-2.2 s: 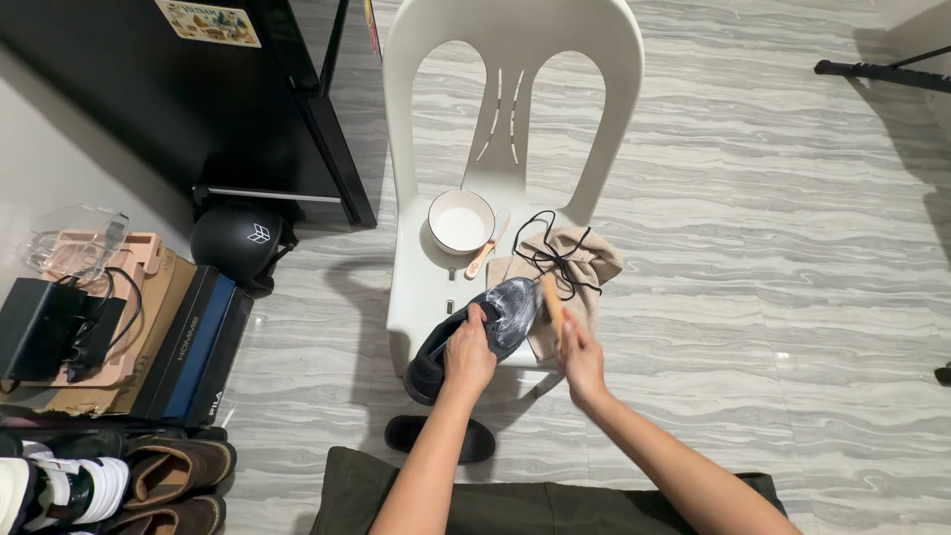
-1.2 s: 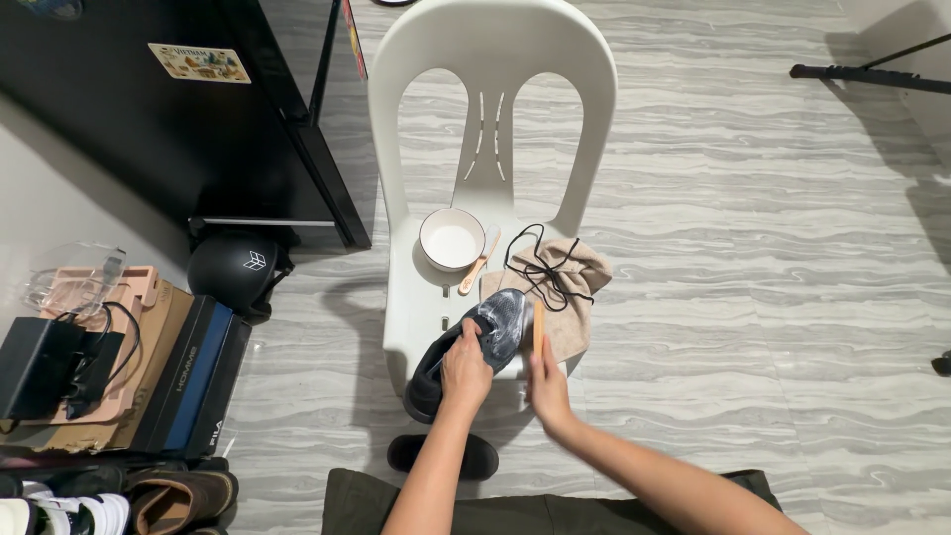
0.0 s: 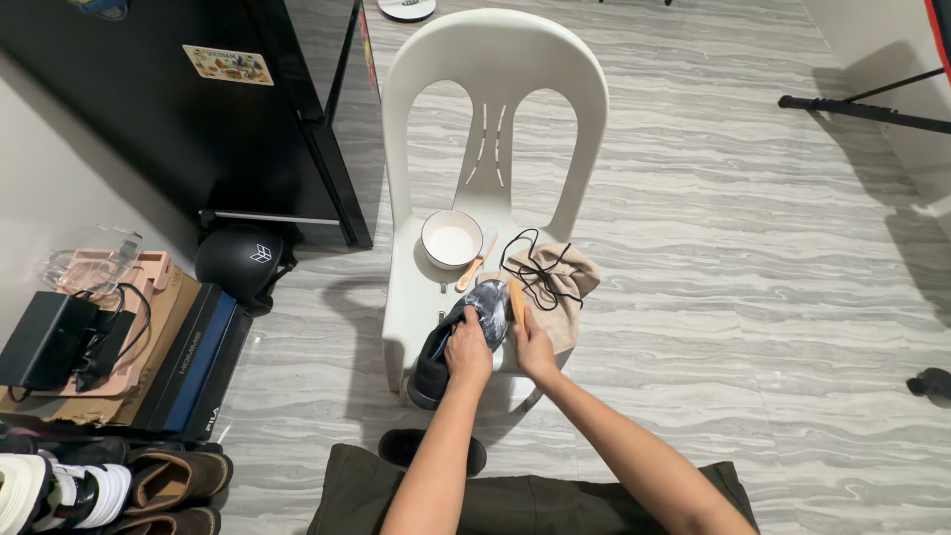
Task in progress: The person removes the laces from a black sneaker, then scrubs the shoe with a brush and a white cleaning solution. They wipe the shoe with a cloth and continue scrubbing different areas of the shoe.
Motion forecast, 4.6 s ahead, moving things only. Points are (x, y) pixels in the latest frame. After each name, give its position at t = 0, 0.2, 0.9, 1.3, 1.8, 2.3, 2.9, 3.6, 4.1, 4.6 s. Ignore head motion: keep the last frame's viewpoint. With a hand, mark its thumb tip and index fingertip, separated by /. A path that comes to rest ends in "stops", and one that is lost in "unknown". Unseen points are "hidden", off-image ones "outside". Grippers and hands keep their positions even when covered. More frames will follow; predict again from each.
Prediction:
wooden shoe brush: (516, 302) (517, 310) (527, 315) (495, 265) (494, 277) (484, 288) (484, 283) (506, 266) (502, 269) (499, 295)
left hand: (482, 345)/(470, 316) (480, 344)/(469, 316) (481, 352)/(478, 324) (495, 351)/(493, 331) (513, 349)/(511, 332) (518, 356)/(517, 336) (517, 361)/(514, 339) (513, 360)/(515, 339) (514, 363)/(511, 344) (500, 344)/(501, 325)
right hand: (517, 326)/(528, 305) (518, 339)/(529, 313) (535, 338)/(538, 307) (511, 288)/(507, 265) (516, 296)/(506, 275) (520, 299)/(501, 285) (506, 292)/(494, 280) (522, 285)/(512, 269) (532, 283)/(514, 269) (533, 309)/(517, 288)

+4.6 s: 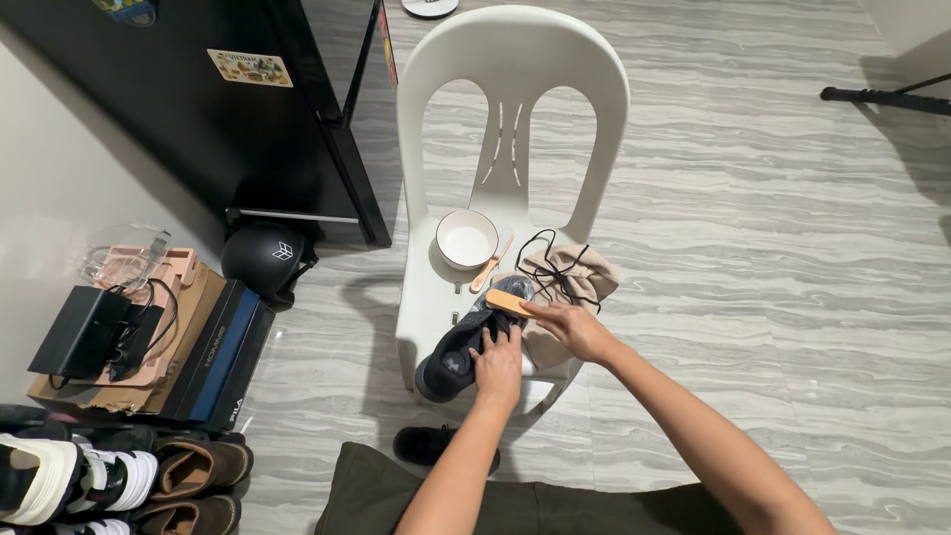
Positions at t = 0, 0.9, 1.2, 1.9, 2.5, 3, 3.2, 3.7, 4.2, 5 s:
wooden shoe brush: (508, 305) (526, 307) (521, 307) (535, 307) (518, 325) (529, 302) (523, 318) (539, 307) (530, 283) (482, 309)
left hand: (510, 353)/(511, 334) (497, 342)/(501, 322) (497, 343)/(498, 320) (495, 343)/(488, 315) (491, 338)/(486, 313) (492, 342)/(487, 318) (491, 339)/(485, 316) (492, 340)/(484, 316) (498, 346)/(495, 327) (526, 365)/(521, 336)
right hand: (543, 320)/(527, 297) (572, 329)/(541, 307) (565, 339)/(540, 313) (563, 343)/(548, 313) (551, 361)/(535, 334) (552, 336)/(542, 309) (547, 351)/(533, 322) (549, 337)/(550, 314) (545, 305)/(544, 285) (514, 319)/(498, 304)

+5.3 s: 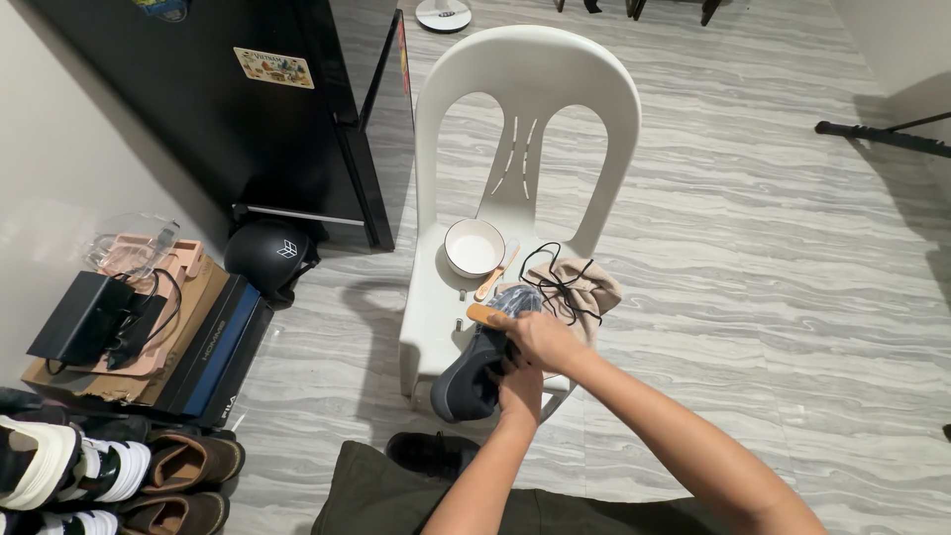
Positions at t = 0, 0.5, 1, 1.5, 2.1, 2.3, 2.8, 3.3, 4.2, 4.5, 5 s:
black sneaker: (481, 363) (488, 354) (485, 360) (485, 347) (471, 332) (471, 328) (472, 333) (473, 340) (468, 343) (480, 339) (482, 336)
wooden shoe brush: (489, 317) (519, 280) (496, 318) (555, 305) (524, 317) (518, 325) (505, 284) stops
beige cloth: (576, 296) (576, 296) (576, 296) (576, 296) (576, 296) (576, 296) (567, 312) (594, 278) (530, 300) (547, 299) (539, 293)
left hand: (528, 369)/(520, 345) (531, 369)/(529, 349) (533, 371)/(530, 342) (527, 363)/(525, 346) (483, 346)/(475, 320) (482, 342)/(473, 315) (473, 347)/(468, 312) (476, 348)/(469, 313) (478, 349)/(474, 317) (484, 351)/(480, 318) (485, 353)/(485, 319)
right hand: (520, 317)/(500, 305) (537, 305)/(519, 292) (525, 326)/(503, 311) (565, 323)/(565, 305) (533, 346)/(533, 320) (529, 355)/(533, 327) (605, 287)/(610, 286) (620, 230)/(614, 237) (536, 353)/(530, 335) (551, 323)/(553, 318) (536, 291)/(532, 280)

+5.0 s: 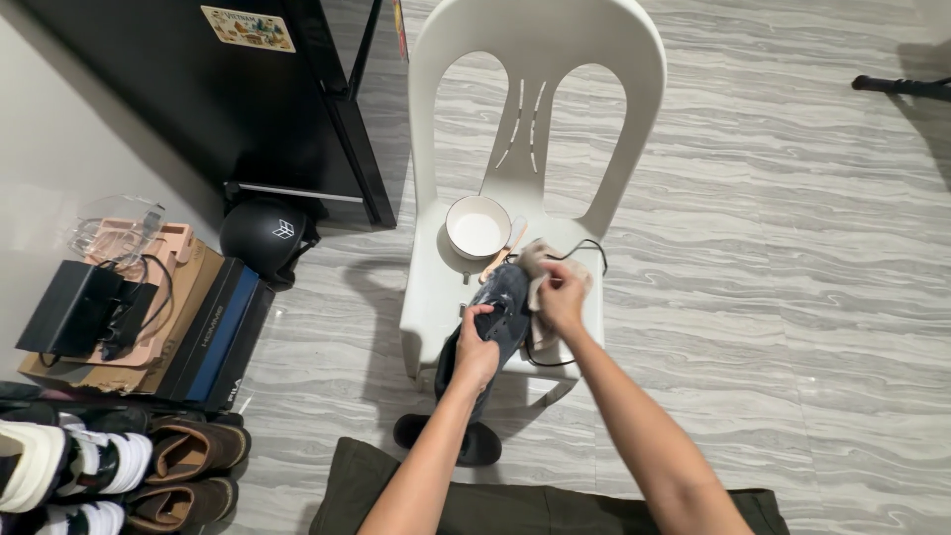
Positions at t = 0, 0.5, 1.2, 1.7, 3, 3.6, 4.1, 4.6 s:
black sneaker: (486, 328) (478, 340) (479, 349) (499, 333) (475, 356) (477, 359) (488, 339) (486, 349)
beige cloth: (548, 285) (545, 284) (548, 276) (574, 291) (571, 289) (583, 303) (582, 296) (584, 314)
left hand: (489, 346)/(489, 310) (492, 347)/(494, 314) (515, 344)/(506, 318) (511, 344)/(506, 318) (512, 365)/(522, 329) (516, 369)/(515, 323) (507, 364)/(516, 326) (530, 343)/(494, 312)
right hand: (543, 278)/(539, 266) (519, 303)/(516, 293) (521, 304)/(519, 296) (601, 263)/(591, 260) (538, 313)/(523, 296) (525, 327)/(510, 309) (575, 316)/(555, 301) (553, 304)/(542, 285)

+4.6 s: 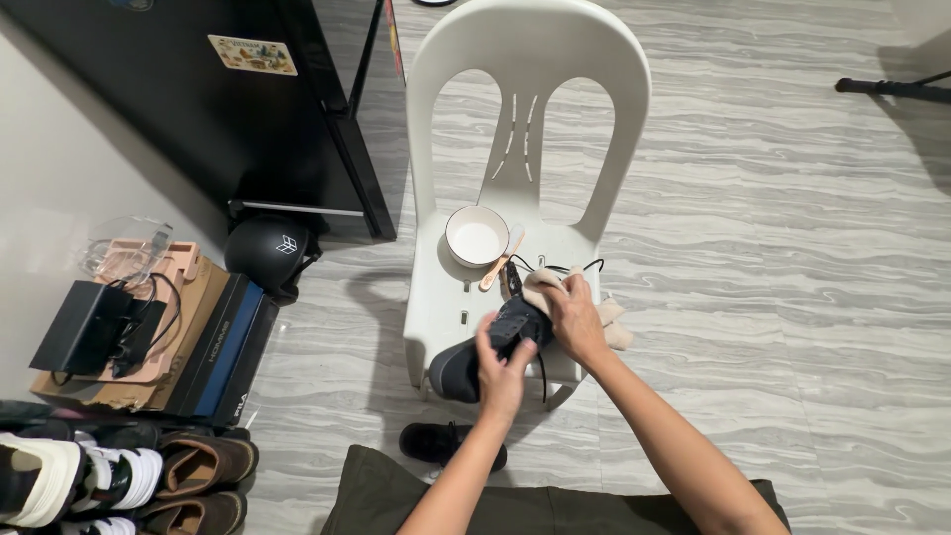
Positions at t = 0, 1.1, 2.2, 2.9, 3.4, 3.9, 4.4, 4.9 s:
black sneaker: (487, 349) (483, 333) (488, 331) (477, 341) (487, 329) (478, 331) (484, 329) (474, 319)
left hand: (530, 341)/(493, 313) (499, 343)/(496, 337) (504, 349)/(501, 345) (507, 347)/(503, 343) (505, 347)/(500, 341) (504, 344)/(499, 338) (504, 344)/(498, 337) (500, 318)/(460, 306)
right hand: (551, 303)/(540, 285) (563, 328)/(554, 289) (576, 298)/(563, 270) (519, 308)/(509, 300) (574, 293)/(564, 258) (545, 307)/(536, 293) (567, 306)/(558, 275) (611, 294)/(594, 270)

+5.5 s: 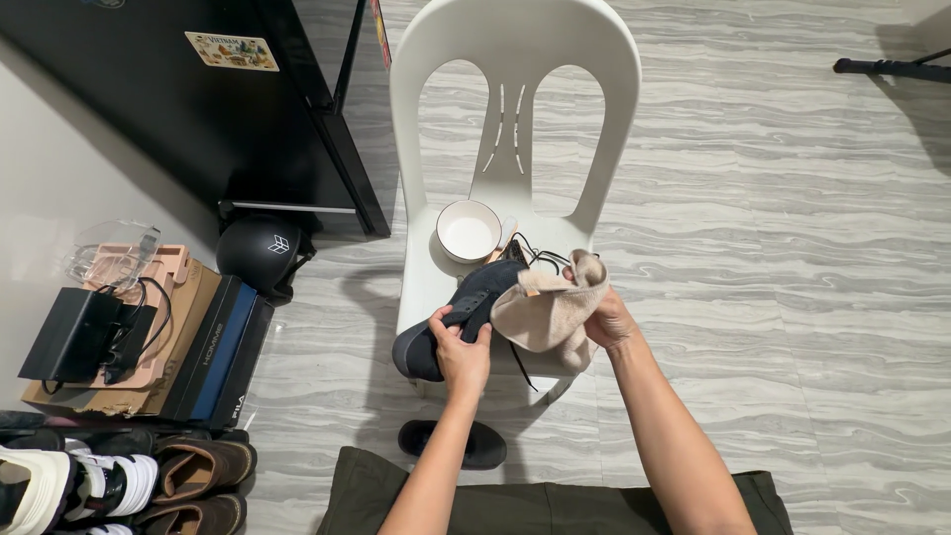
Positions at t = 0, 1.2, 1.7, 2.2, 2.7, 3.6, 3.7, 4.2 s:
beige cloth: (553, 309) (522, 300) (528, 298) (555, 308) (569, 288) (567, 299) (557, 294) (545, 320)
left hand: (488, 323)/(447, 305) (510, 353)/(531, 343) (486, 334)/(460, 293) (479, 329)/(457, 306) (481, 337)/(454, 305) (478, 333)/(459, 309) stops
right hand: (580, 298)/(573, 257) (570, 286)/(530, 276) (535, 310)/(534, 283) (580, 289)/(582, 273) (550, 299)/(556, 260) (563, 286)/(563, 263) (534, 297)/(527, 268) (505, 331)/(491, 307)

